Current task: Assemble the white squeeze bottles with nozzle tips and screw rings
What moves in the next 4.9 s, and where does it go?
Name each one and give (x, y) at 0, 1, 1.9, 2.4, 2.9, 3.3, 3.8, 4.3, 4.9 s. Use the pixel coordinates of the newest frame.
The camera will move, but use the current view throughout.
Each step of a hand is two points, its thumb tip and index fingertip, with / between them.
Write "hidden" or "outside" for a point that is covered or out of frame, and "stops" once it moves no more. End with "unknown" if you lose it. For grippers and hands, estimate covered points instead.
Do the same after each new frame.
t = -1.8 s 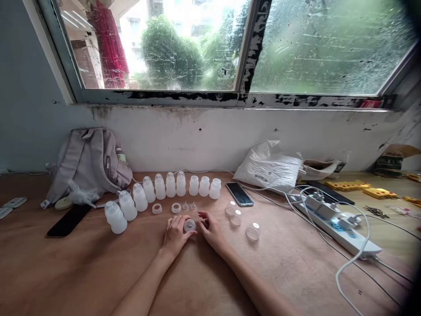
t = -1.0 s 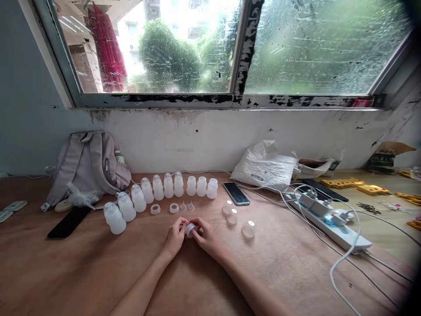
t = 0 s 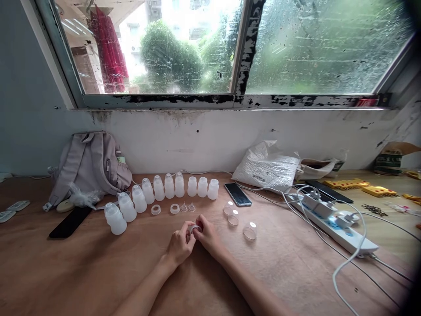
white screw ring: (194, 228) (177, 213) (182, 215) (184, 220) (183, 221) (185, 217) (185, 218) (179, 224) (177, 230)
clear nozzle tip: hidden (177, 213) hidden hidden hidden hidden hidden (171, 219) (168, 222)
white squeeze bottle: (192, 187) (191, 192) (194, 220) (195, 223) (195, 224) (196, 222) (195, 225) (189, 232) (190, 240)
left hand: (193, 235)/(197, 226) (171, 212)/(178, 211) (181, 217)/(180, 212) (181, 217)/(182, 216) (179, 219)/(175, 209) (179, 216)/(178, 209) (182, 216)/(185, 215) (181, 216)/(186, 216) (183, 221)/(187, 223)
right hand: (198, 229)/(198, 228) (196, 190)/(194, 188) (196, 228)/(193, 212) (199, 229)/(198, 219) (197, 231)/(196, 219) (196, 230)/(197, 218) (193, 232)/(195, 226) (188, 240)/(191, 230) (188, 236)/(192, 236)

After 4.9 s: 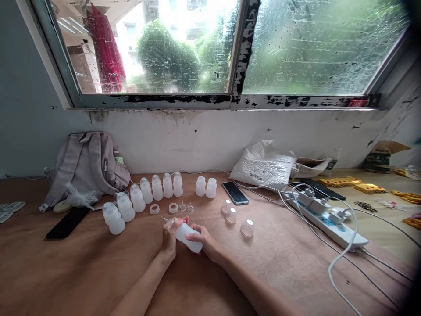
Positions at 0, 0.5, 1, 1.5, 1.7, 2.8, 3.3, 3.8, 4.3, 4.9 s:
white screw ring: (176, 228) (181, 212) (189, 213) (193, 219) (195, 219) (199, 228) (198, 229) (194, 186) (187, 177) (188, 178)
white screw ring: (155, 209) (155, 209) (155, 209) (155, 209) (155, 209) (155, 209) (155, 209) (156, 210) (157, 210) (170, 215)
clear nozzle tip: (167, 220) (178, 207) (189, 205) (198, 216) (200, 215) hidden hidden hidden hidden hidden
white squeeze bottle: (189, 238) (191, 227) (188, 231) (186, 232) (186, 230) (186, 237) (186, 235) (189, 191) (187, 186) (188, 186)
clear plastic cap: (247, 228) (247, 228) (246, 222) (203, 209) (203, 211) (205, 225) (204, 226) hidden hidden (188, 175)
left hand: (182, 219)/(186, 221) (184, 218)/(192, 219) (189, 225)/(193, 222) (191, 227)/(188, 218) (191, 227)/(189, 218) (178, 219)/(185, 223) (176, 217)/(182, 220) (160, 209)/(161, 207) (158, 213)/(158, 205) (174, 216)/(171, 211)
right hand: (187, 234)/(190, 234) (210, 226)/(206, 229) (240, 221)/(243, 214) (209, 203)/(209, 204) (207, 206)/(209, 208) (205, 218)/(203, 222) (203, 224)/(201, 223) (195, 189)/(194, 181) (187, 178)/(187, 170) (195, 211)/(192, 210)

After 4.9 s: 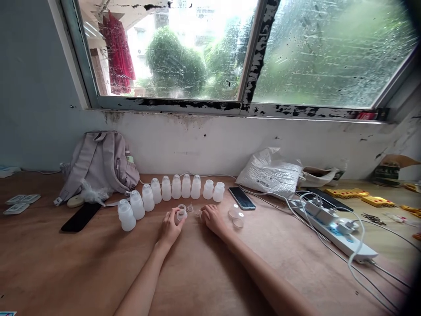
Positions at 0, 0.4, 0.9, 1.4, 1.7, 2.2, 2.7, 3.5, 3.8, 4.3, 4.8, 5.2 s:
white screw ring: (180, 216) (186, 219) (195, 223) (199, 219) (198, 225) (198, 222) (199, 221) (204, 220) (206, 218) (194, 212) (185, 209) (186, 210)
clear nozzle tip: (199, 212) (198, 212) (199, 221) (199, 223) (198, 225) (199, 222) hidden hidden hidden hidden hidden hidden
white squeeze bottle: (208, 190) (208, 190) (208, 190) (208, 190) (208, 190) (208, 190) (208, 190) (208, 190) (208, 190) (208, 190) (207, 189) (210, 212)
left hand: (183, 217)/(181, 211) (188, 221)/(186, 214) (196, 228)/(195, 217) (201, 225)/(200, 213) (201, 228)/(200, 221) (203, 222)/(200, 214) (194, 213)/(195, 216) (202, 226)/(205, 219) (204, 222)/(206, 214) (192, 210)/(192, 211) (183, 207)/(183, 208) (184, 207)/(183, 208)
right hand: (204, 213)/(200, 212) (202, 217)/(199, 211) (205, 222)/(200, 222) (207, 217)/(202, 215) (208, 217)/(203, 215) (211, 220)/(203, 215) (203, 221)/(199, 214) (206, 221)/(205, 217) (208, 218)/(207, 216) (204, 216)/(203, 207) (208, 194)/(208, 183) (216, 203)/(214, 201)

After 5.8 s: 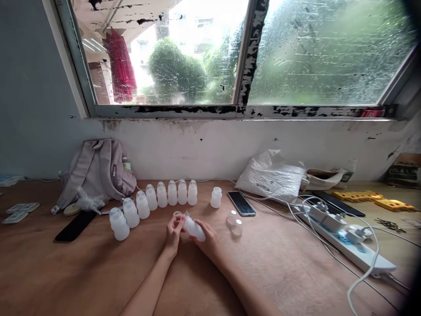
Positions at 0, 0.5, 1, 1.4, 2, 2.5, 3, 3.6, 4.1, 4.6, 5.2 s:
white screw ring: (186, 222) (186, 223) (185, 223) (189, 223) (192, 223) (184, 234) (183, 235) (188, 220) (191, 221) (205, 232) (207, 233)
clear nozzle tip: hidden hidden hidden hidden (187, 217) (176, 228) (181, 220) (186, 212) (192, 214) (209, 226) hidden
white squeeze bottle: (195, 229) (195, 230) (193, 231) (196, 229) (206, 237) (193, 239) (192, 250) (189, 237) (189, 239) (199, 247) (199, 249)
clear plastic cap: (236, 228) (236, 228) (236, 228) (236, 228) (236, 228) (236, 228) (236, 228) (236, 228) (231, 216) (215, 220) (209, 227)
left hand: (184, 218)/(186, 219) (183, 218)/(188, 215) (183, 218)/(184, 217) (186, 219)/(187, 218) (189, 223)/(192, 217) (189, 223)/(190, 225) (188, 231)/(188, 230) (186, 218)/(194, 221) (199, 230)/(195, 226) (212, 251)/(208, 237) (210, 252)/(207, 244)
right hand: (193, 236)/(194, 222) (195, 238)/(194, 223) (194, 239)/(192, 223) (195, 237)/(194, 223) (202, 225)/(194, 232) (190, 246)/(190, 231) (186, 244)/(191, 241) (206, 221)/(203, 223) (224, 213)/(226, 212) (221, 211)/(220, 214) (209, 216)/(213, 225)

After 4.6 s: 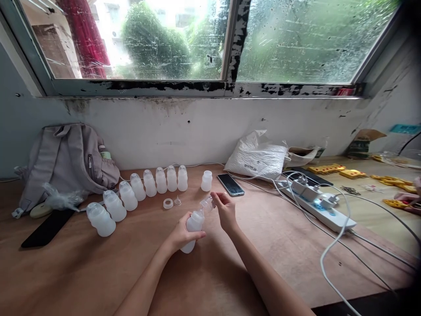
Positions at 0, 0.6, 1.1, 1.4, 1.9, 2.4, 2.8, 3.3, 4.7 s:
white screw ring: (198, 216) (199, 217) (193, 216) (194, 193) (194, 172) stops
white screw ring: (168, 204) (168, 204) (168, 204) (168, 204) (168, 204) (167, 206) (167, 208) (177, 209) (185, 218)
clear nozzle tip: (177, 202) (177, 202) (177, 202) (177, 202) (177, 202) (177, 202) (177, 205) (184, 219) hidden
white squeeze bottle: (192, 233) (192, 234) (189, 233) (190, 204) (194, 180) stops
clear plastic cap: (207, 204) (202, 211) (195, 211) (196, 188) (194, 169) stops
left hand: (205, 234)/(201, 221) (204, 236)/(200, 228) (201, 230)/(198, 224) (185, 213)/(181, 200) (174, 213)/(172, 205) (173, 212)/(171, 211) (171, 210)/(169, 210) (180, 212)/(177, 202) (182, 210)/(184, 215)
right hand: (213, 193)/(212, 197) (201, 200)/(205, 209) (197, 205)/(195, 203) (194, 189)/(192, 184) (193, 170)/(193, 168) (193, 168)/(195, 161) (179, 201)/(179, 198) (187, 220)/(185, 214) (192, 221)/(185, 216)

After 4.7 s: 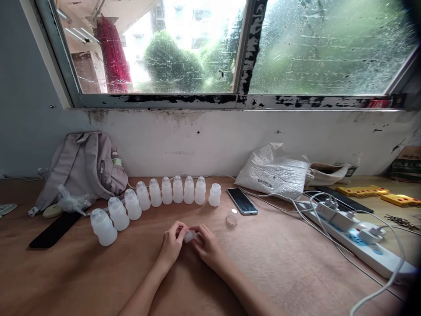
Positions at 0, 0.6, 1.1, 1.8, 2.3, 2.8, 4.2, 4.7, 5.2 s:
white screw ring: (188, 236) (196, 233) (197, 234) (179, 219) (181, 219) (182, 220) (186, 226) (183, 226) (179, 229)
white squeeze bottle: (214, 195) (214, 195) (214, 195) (215, 195) (198, 228) (197, 225) (201, 230) (198, 232) (193, 235)
left hand: (185, 226)/(188, 231) (193, 238)/(197, 232) (193, 243)/(197, 232) (174, 216)/(180, 214) (178, 217)/(181, 215) (182, 218)/(182, 217) (182, 221)/(182, 216) (182, 219)/(186, 220) (179, 220)/(182, 218)
right hand: (196, 240)/(189, 233) (198, 235)/(200, 235) (200, 237)/(199, 234) (209, 198)/(220, 192) (200, 234)/(203, 221) (200, 232)/(203, 221) (202, 235)/(203, 227) (199, 239)/(198, 224) (196, 245)/(197, 230)

